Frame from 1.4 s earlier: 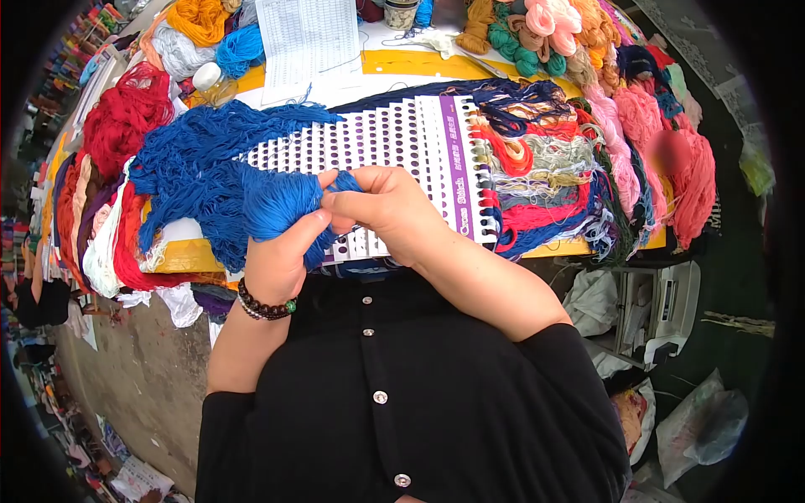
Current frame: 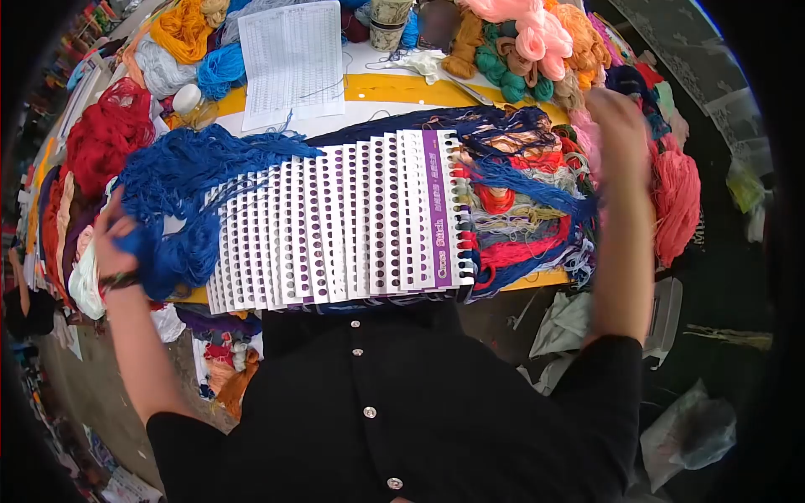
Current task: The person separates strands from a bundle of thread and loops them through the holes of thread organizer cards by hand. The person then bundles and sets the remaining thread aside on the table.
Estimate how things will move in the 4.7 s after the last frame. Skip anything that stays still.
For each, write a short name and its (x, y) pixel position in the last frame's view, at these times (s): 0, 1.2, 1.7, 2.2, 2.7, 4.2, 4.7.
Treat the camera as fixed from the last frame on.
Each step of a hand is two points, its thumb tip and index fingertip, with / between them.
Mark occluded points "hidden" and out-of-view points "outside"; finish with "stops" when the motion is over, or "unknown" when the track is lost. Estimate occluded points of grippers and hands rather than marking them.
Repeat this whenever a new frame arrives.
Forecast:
blue thread bundle: (166, 251) (278, 145) (273, 137) (300, 147) (215, 181) (252, 260) (253, 266)
separated blue thread strands: (541, 189) (497, 173) (489, 172) (493, 171) (315, 150) hidden hidden
left hand: (111, 212)/(116, 196) (324, 153)/(323, 141) (315, 131)/(316, 121) (338, 149)/(347, 133) (193, 115)/(205, 109) (286, 269)/(298, 241) (292, 276)/(308, 239)
right hand: (594, 109)/(592, 101) (344, 133)/(348, 155) (356, 148)/(353, 151) (356, 143)/(348, 150) (357, 150)/(355, 162) (339, 235)/(328, 242) (313, 265)/(301, 252)

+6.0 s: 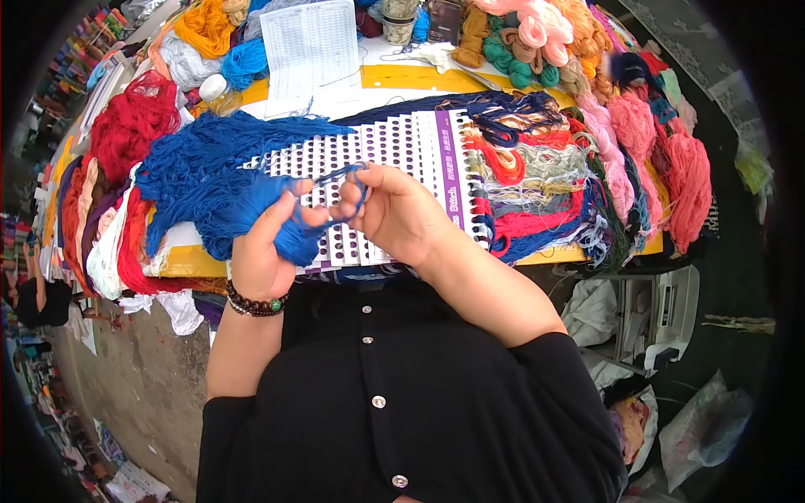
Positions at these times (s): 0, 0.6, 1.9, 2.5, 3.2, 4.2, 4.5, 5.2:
blue thread bundle: (270, 207) (277, 210) (272, 209) (269, 211) (271, 212) (230, 214) (201, 229) (268, 166)
separated blue thread strands: (350, 176) (338, 192) (341, 187) (337, 192) (341, 190) (356, 153) (465, 144) (445, 164)
left hand: (288, 203)/(303, 184) (316, 220)/(323, 185) (309, 215)/(319, 183) (306, 201)/(315, 193) (312, 215)/(319, 189) (179, 190)/(184, 163) (118, 218)/(114, 202) (295, 172)/(318, 174)
right hand: (359, 175)/(353, 175) (327, 207)/(323, 205) (332, 203)/(324, 197) (332, 208)/(330, 216) (336, 207)/(328, 211) (433, 121)/(435, 132) (594, 132)/(595, 138) (376, 231)/(368, 210)

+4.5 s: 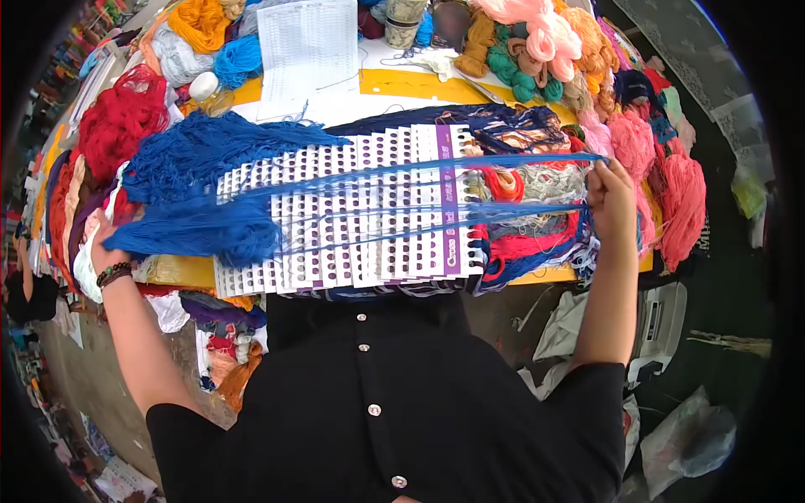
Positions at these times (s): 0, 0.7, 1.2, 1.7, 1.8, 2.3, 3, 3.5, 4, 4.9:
blue thread bundle: (189, 234) (260, 186) (292, 236) (267, 146) (289, 136) (310, 126) (306, 118) (331, 127) (263, 163) (289, 196)
separated blue thread strands: (465, 163) (448, 195) (459, 196) (547, 179) (525, 175) (523, 173) (516, 170) (404, 147) (345, 141) hidden
white thread organizer cards: (358, 211) (358, 211) (358, 211) (358, 211) (358, 211) (379, 210) (378, 211) (381, 212) (373, 217) (375, 178)
left hand: (104, 222)/(101, 205) (289, 194)/(313, 196) (356, 247)/(358, 238) (303, 133)/(317, 127) (335, 129)/(344, 135) (367, 130)/(366, 125) (349, 123)/(349, 115) (369, 134)/(378, 117) (257, 99)/(268, 99) (324, 215)/(340, 177)
right hand: (600, 161)/(600, 167) (373, 263)/(366, 240) (410, 232)/(395, 227) (430, 124)/(436, 123) (383, 138)/(390, 143) (378, 134)/(376, 146) (383, 134)/(379, 139) (387, 126)/(378, 128) (382, 143)/(377, 149) (341, 206)/(335, 212)

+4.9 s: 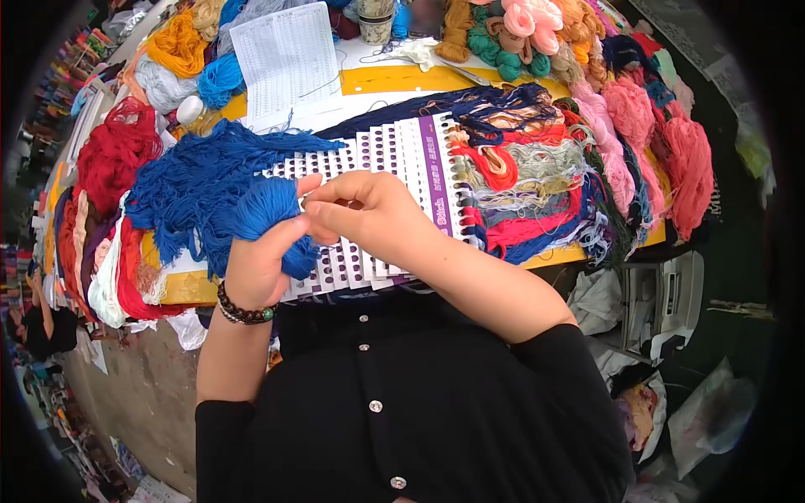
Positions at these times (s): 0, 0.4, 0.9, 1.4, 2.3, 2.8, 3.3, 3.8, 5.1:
blue thread bundle: (267, 207) (268, 233) (266, 242) (267, 250) (272, 247) (264, 251) (264, 256) (263, 255) (274, 253)
separated blue thread strands: hidden hidden hidden (315, 241) (327, 231) stops
left hand: (302, 222)/(315, 183) (310, 246)/(323, 207) (308, 257)/(317, 213) (309, 262)/(322, 222) (312, 263)/(320, 218) (306, 264)/(317, 230) (306, 249)/(315, 239) (300, 243)/(309, 235) (313, 266)/(316, 219)
right hand: (315, 211)/(313, 217) (330, 226)/(324, 234) (316, 254)/(301, 265) (323, 252)/(312, 256) (322, 237)/(329, 258) (325, 247)/(312, 246) (325, 258)/(318, 263) (326, 252)/(324, 256) (320, 255)/(320, 261)

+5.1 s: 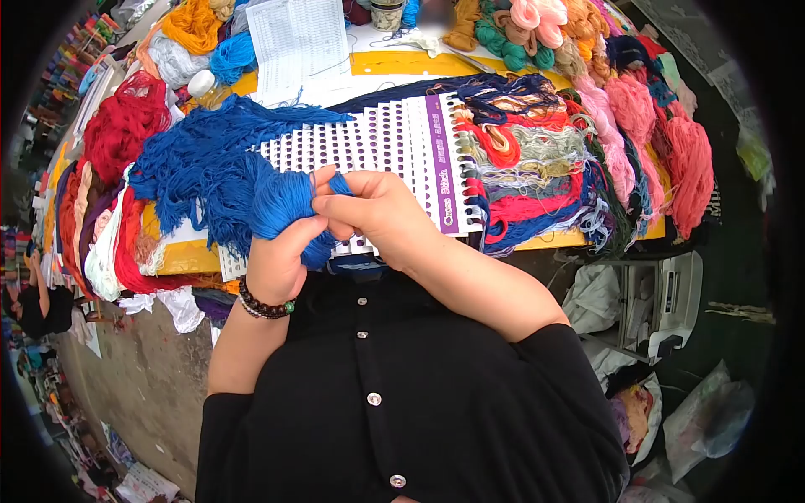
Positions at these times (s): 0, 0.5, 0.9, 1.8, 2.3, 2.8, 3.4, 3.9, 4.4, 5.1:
blue thread bundle: (279, 202) (272, 202) (262, 202) (278, 204) (225, 225) (206, 210) (182, 233) (288, 111) (313, 99) (316, 101)
separated blue thread strands: (340, 184) (343, 181) (349, 179) (343, 187) (471, 157) (524, 152) (589, 190) (535, 135) (535, 131) (533, 138)
white thread organizer cards: (367, 151) (367, 151) (367, 151) (367, 151) (367, 151) (367, 151) (367, 151) (367, 162) (377, 159) (381, 167)
left hand: (317, 216)/(324, 172) (307, 216)/(325, 183) (287, 209)/(305, 179) (313, 216)/(326, 183) (127, 208)/(123, 192) (105, 185)/(109, 178) (85, 205)/(92, 199) (336, 104)/(351, 111) (370, 108)/(365, 103) (369, 108)/(369, 99)
right hand: (326, 204)/(326, 211) (331, 202)/(326, 206) (358, 167)/(349, 172) (328, 206)/(331, 207) (609, 102)/(605, 106) (664, 96)/(666, 103) (693, 127)/(690, 132) (382, 103)/(386, 115) (387, 101)/(386, 112) (378, 107)/(380, 123)

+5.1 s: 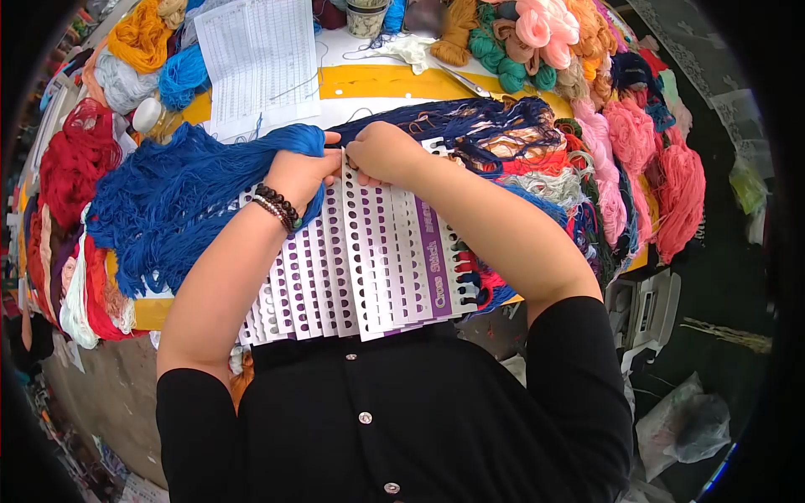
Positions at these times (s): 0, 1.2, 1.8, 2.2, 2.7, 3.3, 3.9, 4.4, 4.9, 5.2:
blue thread bundle: (277, 148) (290, 152) (154, 200) (216, 264) (242, 326) (235, 336) (247, 330) (235, 323) (254, 329) (247, 329)
separated blue thread strands: (535, 204) (379, 169) (262, 154) hidden hidden hidden hidden hidden hidden hidden
white thread organizer cards: (358, 249) (368, 255) (346, 254) (343, 306) stops
left hand: (342, 158)/(341, 141) (338, 155)/(348, 142) (86, 143)/(100, 123) (253, 275)/(265, 238) (293, 335)/(303, 292) (266, 324)/(285, 307) (300, 343)/(305, 298) (268, 326)/(281, 290) (299, 339)/(302, 287) (291, 335)/(305, 295)
right hand: (352, 154)/(355, 173) (362, 153)/(358, 159) (365, 163)/(358, 165) (293, 263)/(293, 268) (315, 328)/(304, 327) (319, 326)/(308, 326) (305, 333)/(298, 329) (333, 301)/(325, 311) (307, 335)/(301, 334) (311, 334)/(300, 330)

